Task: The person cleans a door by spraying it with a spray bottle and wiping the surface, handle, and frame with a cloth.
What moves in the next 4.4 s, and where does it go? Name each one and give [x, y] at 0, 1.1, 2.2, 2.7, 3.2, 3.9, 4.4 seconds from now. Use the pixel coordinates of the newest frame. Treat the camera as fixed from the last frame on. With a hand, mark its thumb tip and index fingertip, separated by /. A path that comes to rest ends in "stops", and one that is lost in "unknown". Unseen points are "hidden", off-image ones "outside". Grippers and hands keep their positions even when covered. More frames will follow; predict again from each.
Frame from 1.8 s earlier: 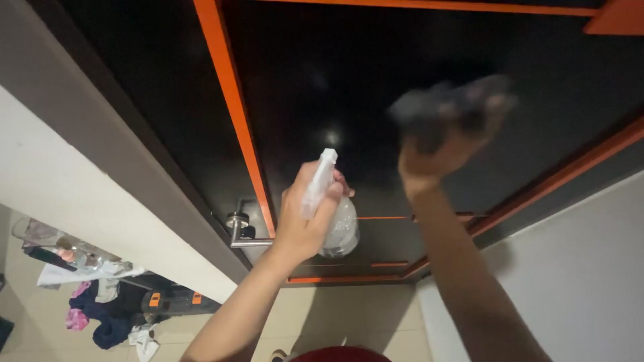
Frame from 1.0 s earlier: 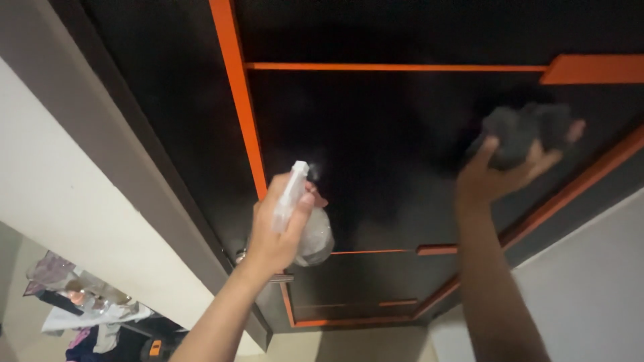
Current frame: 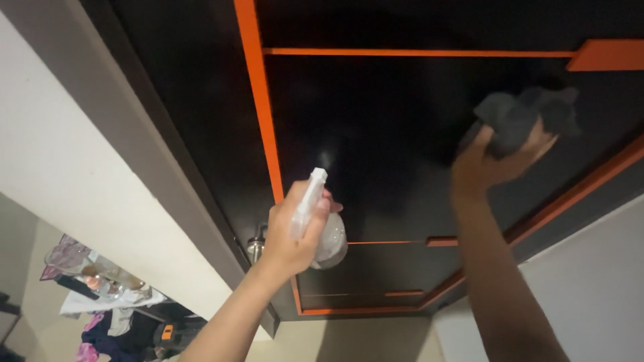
clear spray bottle with white nozzle: [323, 226] [276, 243] [292, 134] [280, 73] [293, 4] outside outside
dark gray cloth: [523, 119] [397, 99] outside outside outside outside outside
left hand: [323, 200]/[327, 196] [275, 220]/[279, 210] [287, 71]/[301, 69] outside outside outside outside
right hand: [483, 127]/[528, 123] [360, 124]/[370, 115] [455, 12]/outside outside outside outside outside

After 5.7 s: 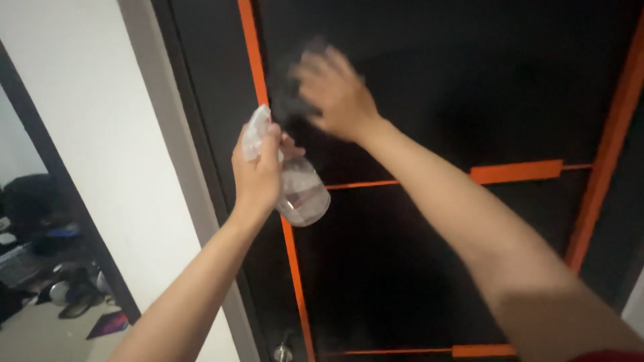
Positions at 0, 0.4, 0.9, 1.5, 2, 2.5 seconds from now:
clear spray bottle with white nozzle: [293, 176] [284, 172] [301, 162] [316, 109] [321, 83] [297, 80]
dark gray cloth: [305, 82] [306, 119] [313, 92] [489, 16] outside [316, 5]
left hand: [275, 126]/[281, 126] [267, 122]/[276, 125] [287, 113]/[297, 121] [305, 58]/[317, 67] [313, 30]/[322, 38] [284, 24]/[296, 34]
right hand: [305, 115]/[304, 94] [315, 156]/[304, 136] [314, 127]/[305, 109] [473, 44]/[488, 16] [469, 2]/outside [310, 40]/[308, 11]

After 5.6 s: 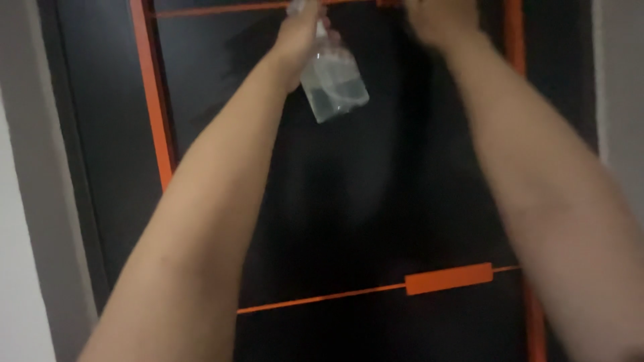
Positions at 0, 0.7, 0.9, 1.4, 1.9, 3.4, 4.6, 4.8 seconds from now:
clear spray bottle with white nozzle: [329, 68] [343, 90] [343, 94] [345, 88] [339, 70] [301, 141] [313, 193] [327, 209]
dark gray cloth: hidden [403, 14] [384, 30] [381, 20] outside [337, 24] [465, 42] [470, 96]
left hand: [319, 7]/[329, 17] [336, 37]/[344, 47] [336, 39]/[343, 51] [339, 34]/[346, 43] [334, 13]/[342, 29] [280, 81]/[293, 95] [298, 132]/[310, 144] [312, 151]/[322, 165]
right hand: [408, 3]/outside [398, 21]/[409, 1] [386, 32]/[395, 6] [384, 27]/outside [381, 4]/outside [319, 39]/[329, 11] [458, 58]/[477, 28] [461, 109]/[476, 86]

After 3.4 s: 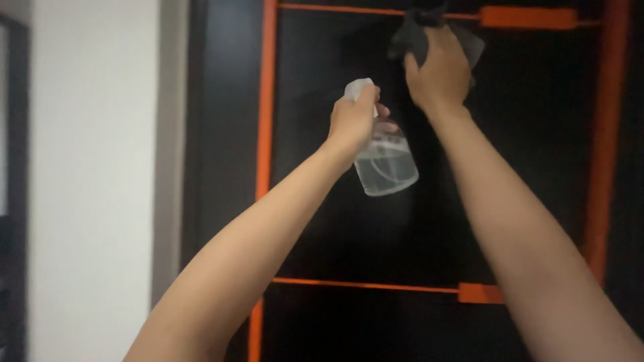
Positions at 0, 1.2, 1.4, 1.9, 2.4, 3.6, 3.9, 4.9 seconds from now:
clear spray bottle with white nozzle: [380, 146] [392, 196] [401, 212] [402, 248] [379, 270] outside outside outside
dark gray cloth: [431, 42] [554, 72] [550, 126] [527, 163] [418, 192] hidden hidden [345, 333]
left hand: [375, 90]/[381, 103] [388, 139]/[396, 151] [396, 158]/[402, 172] [398, 192]/[405, 204] [366, 214]/[375, 221] [335, 302]/[344, 312] [303, 318]/[314, 327] outside
right hand: [410, 54]/[425, 29] [543, 87]/[570, 60] [538, 137]/[559, 117] [505, 172]/[528, 157] [412, 221]/[421, 205] [378, 142]/[385, 158] [314, 157]/[324, 163] outside

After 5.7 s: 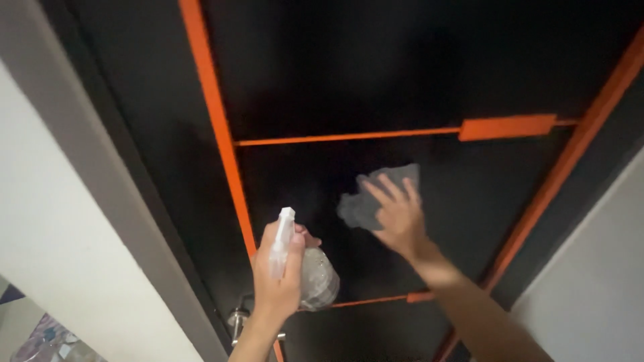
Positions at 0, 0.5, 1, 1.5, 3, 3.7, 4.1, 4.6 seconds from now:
clear spray bottle with white nozzle: [307, 266] [347, 276] [356, 292] [351, 293] [400, 293] [394, 303] [380, 310] [372, 326]
dark gray cloth: [377, 198] [414, 203] [414, 187] [432, 208] [520, 154] [481, 225] [469, 252] [471, 231]
left hand: [298, 235]/[303, 231] [335, 246]/[339, 241] [348, 262]/[350, 256] [341, 267]/[345, 262] [391, 269]/[392, 263] [385, 277]/[386, 270] [372, 284]/[372, 275] [368, 301]/[368, 293]
right hand: [367, 216]/[378, 216] [402, 214]/[407, 202] [400, 204]/[409, 199] [420, 219]/[439, 201] [525, 150]/[543, 132] [470, 228]/[490, 218] [465, 254]/[466, 246] [463, 235]/[474, 222]

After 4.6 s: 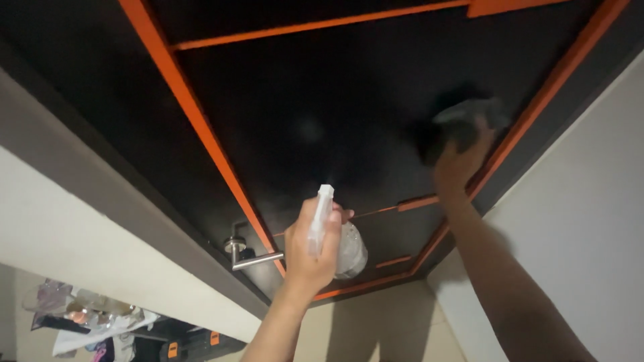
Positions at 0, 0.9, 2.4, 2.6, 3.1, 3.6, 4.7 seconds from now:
clear spray bottle with white nozzle: [340, 239] [233, 262] [199, 265] [200, 265] [224, 260] [290, 244] [312, 239]
dark gray cloth: [463, 127] [274, 167] [312, 106] [272, 183] [354, 204] [395, 196] [397, 174]
left hand: [336, 215]/[337, 206] [223, 237]/[226, 226] [187, 241]/[192, 232] [189, 241]/[193, 230] [214, 238]/[216, 228] [285, 224]/[285, 216] [306, 216]/[306, 210]
right hand: [453, 131]/[469, 115] [264, 187]/[265, 180] [298, 126]/[311, 93] [264, 215]/[268, 203] [361, 211]/[357, 191] [392, 197]/[414, 193] [388, 184]/[405, 167]

